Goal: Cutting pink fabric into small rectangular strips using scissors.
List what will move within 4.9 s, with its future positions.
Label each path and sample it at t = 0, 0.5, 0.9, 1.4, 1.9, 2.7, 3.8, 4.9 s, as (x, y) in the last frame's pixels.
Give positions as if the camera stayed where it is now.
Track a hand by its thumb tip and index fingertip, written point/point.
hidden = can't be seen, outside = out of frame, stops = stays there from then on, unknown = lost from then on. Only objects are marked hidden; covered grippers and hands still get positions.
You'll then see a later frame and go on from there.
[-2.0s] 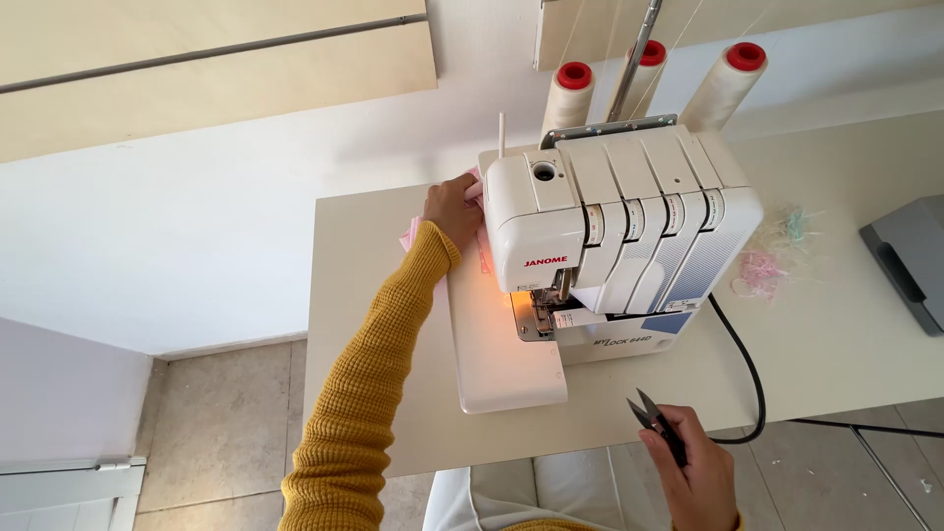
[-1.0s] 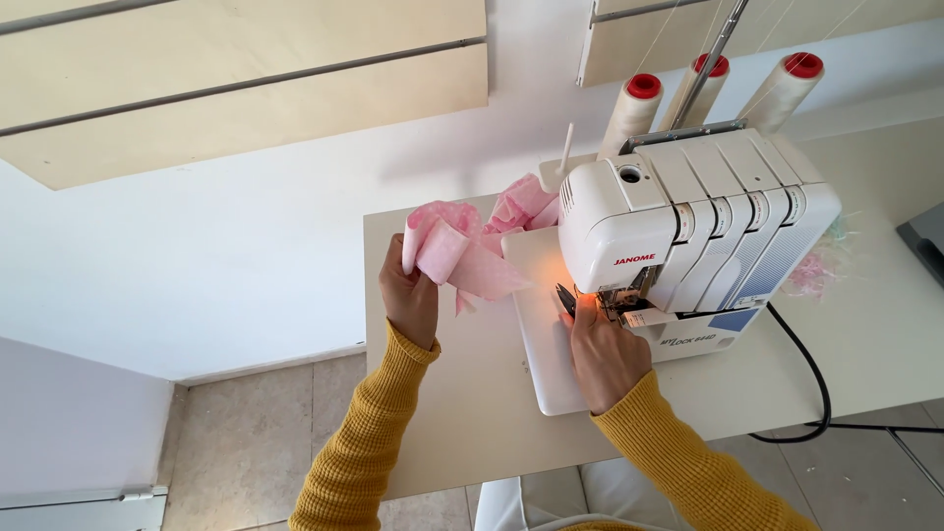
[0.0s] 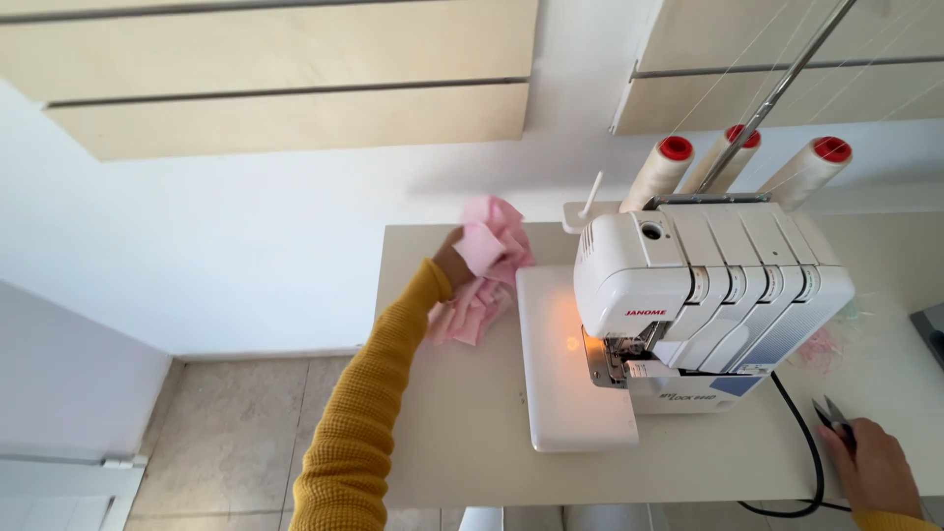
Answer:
black thread snips: (836, 423) (853, 456) (853, 456) (853, 456) hidden hidden hidden hidden
bunch of chained pink fabric: (484, 265) (411, 345) (437, 382) (541, 505) outside hidden hidden hidden
left hand: (510, 256)/(514, 232) (404, 341)/(399, 316) (432, 396)/(428, 349) outside/(846, 508) unknown
right hand: (820, 430)/(850, 440) (718, 510)/(734, 498) outside outside outside unknown

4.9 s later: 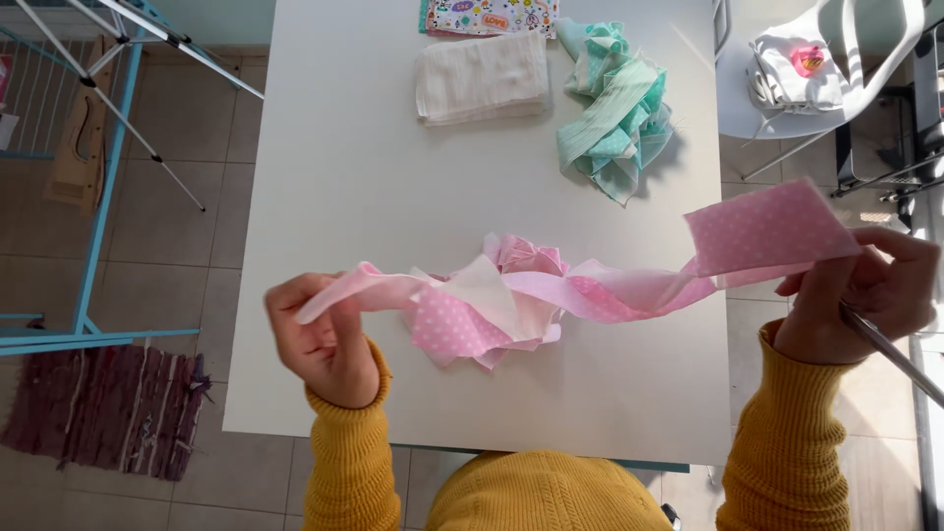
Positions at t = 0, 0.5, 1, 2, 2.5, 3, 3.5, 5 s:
bunch of chained pink fabric: (501, 298) (526, 302) (527, 292) (547, 239) (544, 230) stops
silver scissors: (882, 347) (743, 297) (532, 364) (568, 340) (607, 376) (613, 376) (444, 401) (412, 404)
pink fabric strip: hidden hidden hidden (466, 285) (359, 357) (352, 357) (369, 379) (349, 375)
pink fabric strip: hidden hidden hidden (587, 304) (626, 353) stops
left hand: (354, 297)/(341, 287) (502, 404)/(501, 368) (435, 304)/(444, 279) (420, 286)/(420, 273) (314, 353)/(323, 331) (278, 358)/(280, 322) (335, 414)/(334, 390) (413, 401)/(396, 353)
right hand: (830, 229)/(840, 235) (720, 263)/(725, 257) (539, 354)/(545, 319) (598, 346)/(591, 306) (636, 381)/(626, 340) (644, 382)/(634, 343) (490, 403)/(473, 370) (419, 440)/(432, 446)

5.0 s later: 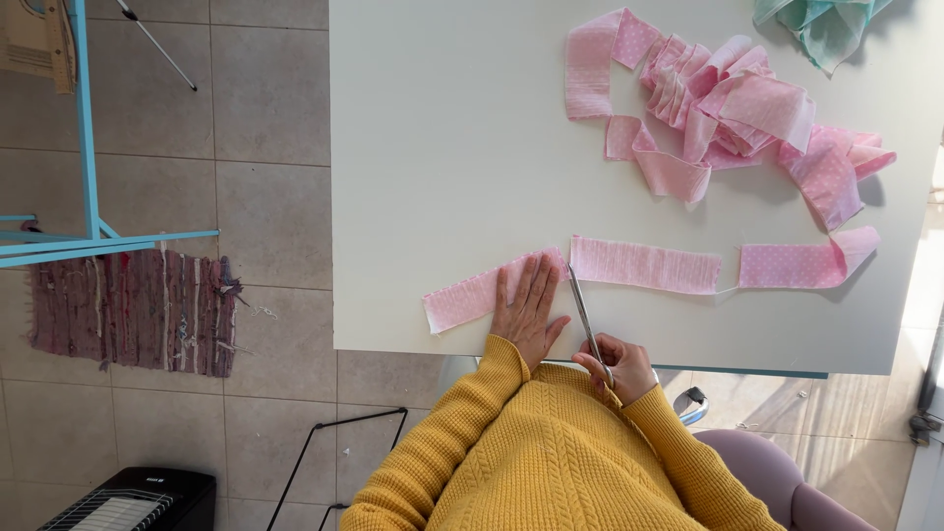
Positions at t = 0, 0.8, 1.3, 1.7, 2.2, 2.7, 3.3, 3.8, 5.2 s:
silver scissors: (587, 324) (587, 324) (715, 368) (712, 343) (731, 313) (524, 303) (494, 260) (477, 341) (735, 232)
pink fabric strip: (491, 291) (488, 291) (478, 271) stops
left hand: (570, 318)/(551, 266) (566, 309)/(542, 259) (631, 335)/(634, 278) (628, 333)/(628, 280) (597, 279)/(589, 251) (433, 331)/(403, 339) (426, 315)/(421, 317) (424, 315)/(419, 317) (607, 296)/(594, 266)
right hand: (576, 358)/(584, 363) (575, 358)/(587, 365) (694, 386)/(691, 391) (689, 366)/(693, 375) (700, 334)/(707, 339) (536, 333)/(527, 304) (494, 298)/(498, 282) (476, 373)/(494, 371) (702, 260)/(733, 253)

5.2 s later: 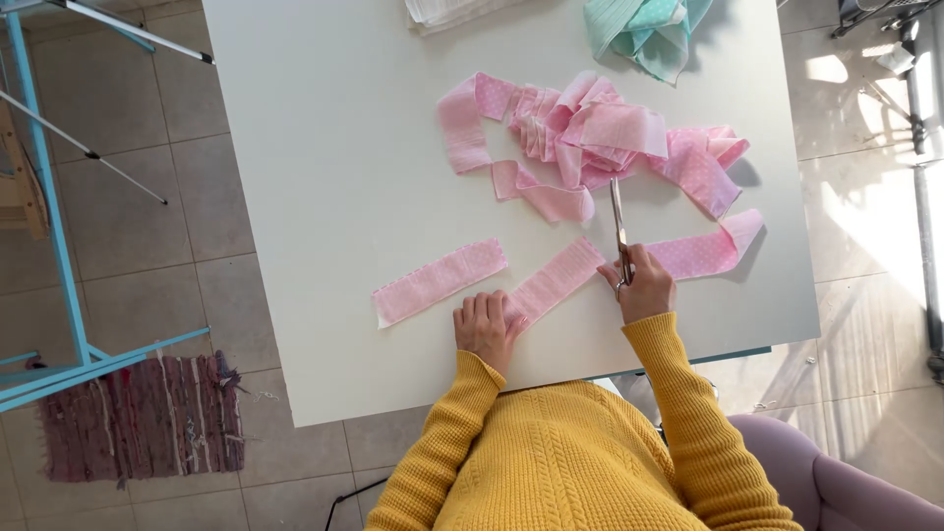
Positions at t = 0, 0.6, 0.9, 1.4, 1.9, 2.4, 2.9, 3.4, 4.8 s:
silver scissors: (621, 239) (516, 290) (496, 235) (458, 219) (679, 246) (688, 262) (649, 247) (637, 325) (539, 387)
pink fabric strip: (552, 285) (517, 300) (454, 291) (438, 278) stops
pink fabric strip: (705, 252) (705, 252) (705, 252) (705, 252) (705, 252) (600, 277) (547, 299) (540, 295) (540, 295)
pink fabric strip: hidden hidden hidden hidden hidden (696, 199) (678, 216) (670, 224) (670, 224)
left hand: (524, 322)/(503, 297) (496, 332)/(502, 315) (407, 311)/(383, 285) (379, 311)/(362, 299) (460, 304)/(455, 286) (571, 339)/(582, 315) (512, 354)/(517, 348) (510, 353)/(518, 337) (472, 357)/(462, 359)
right hand: (600, 270)/(624, 258) (525, 321)/(513, 293) (503, 268)/(514, 252) (478, 252)/(480, 224) (663, 276)/(662, 257) (677, 280)/(682, 278) (653, 275)/(656, 257) (635, 359)/(647, 362) (546, 418)/(564, 414)

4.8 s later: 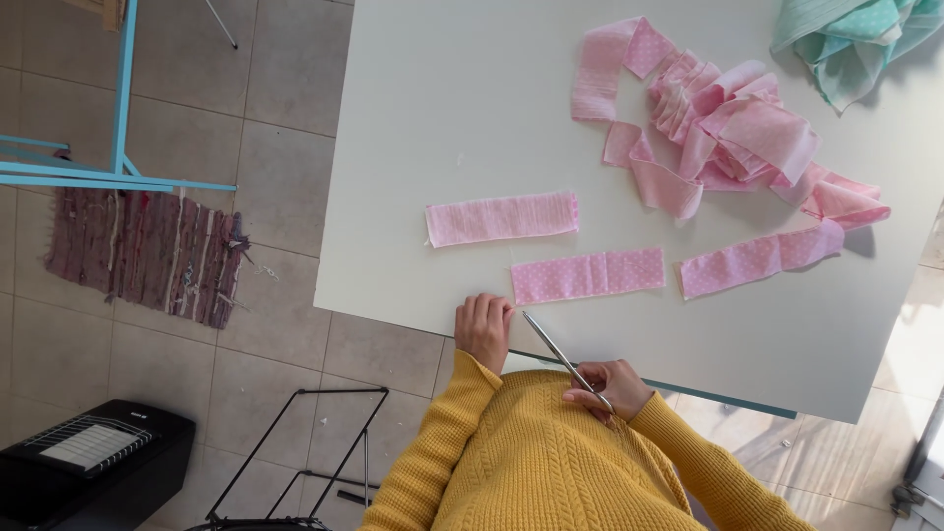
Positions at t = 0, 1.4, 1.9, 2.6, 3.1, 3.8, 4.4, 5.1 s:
silver scissors: (568, 364) (577, 251) (551, 168) (921, 283) (826, 238) (701, 344) (706, 277) (571, 215)
pink fabric strip: (587, 274) (566, 286) (503, 223) (510, 227) stops
pink fabric strip: (761, 257) (761, 257) (761, 257) (751, 279) (623, 317) (619, 330) (622, 328) (501, 216)
pink fabric strip: hidden hidden hidden (866, 207) (768, 282) (758, 275) stops
left hand: (514, 310)/(505, 308) (528, 285)/(519, 273) (450, 228)/(430, 205) (694, 336)/(719, 310) (704, 327)/(699, 290) (687, 306)/(679, 309) (689, 313)/(675, 302) (437, 243)/(440, 240)
right hand: (564, 396)/(582, 398) (586, 283)/(586, 262) (560, 203)/(571, 185) (882, 285)/(900, 288) (825, 245)/(832, 235) (699, 383)/(702, 373) (676, 317)/(692, 304) (584, 216)/(589, 203)

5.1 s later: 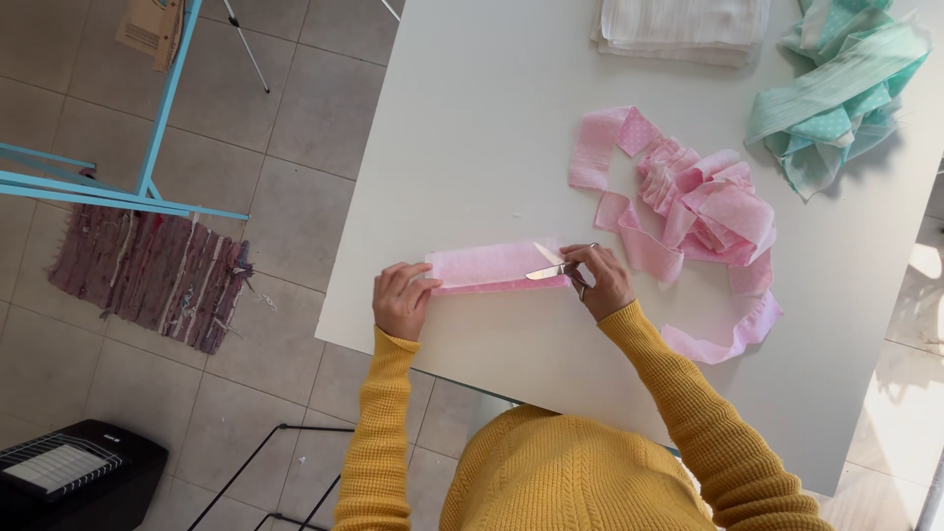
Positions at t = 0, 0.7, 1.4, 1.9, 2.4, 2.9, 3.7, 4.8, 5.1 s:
bunch of chained pink fabric: (696, 207) (696, 207) (696, 207) (696, 216) (722, 242) (740, 247) stops
silver scissors: (558, 268) (546, 292) (874, 398) (801, 237) (749, 264) (704, 394) (641, 372) (610, 257) (584, 243)
pink fabric strip: (730, 339) (730, 339) (733, 339) (648, 353) (570, 370) (561, 366) (589, 376) (523, 309) (528, 285)
left hand: (433, 284)/(435, 282) (429, 287)/(436, 283) (719, 379)/(711, 360) (656, 373)/(635, 344) (567, 366)/(556, 347) (630, 352)/(611, 335) (616, 339)/(610, 338) (476, 317)/(478, 304) (524, 306)/(506, 272)
right hand: (569, 271)/(574, 259) (573, 281)/(567, 275) (826, 385)/(843, 390) (744, 256)/(792, 252) (748, 281)/(766, 266) (689, 410)/(707, 400) (638, 405)/(650, 407) (593, 289)/(605, 285) (567, 274)/(582, 268)

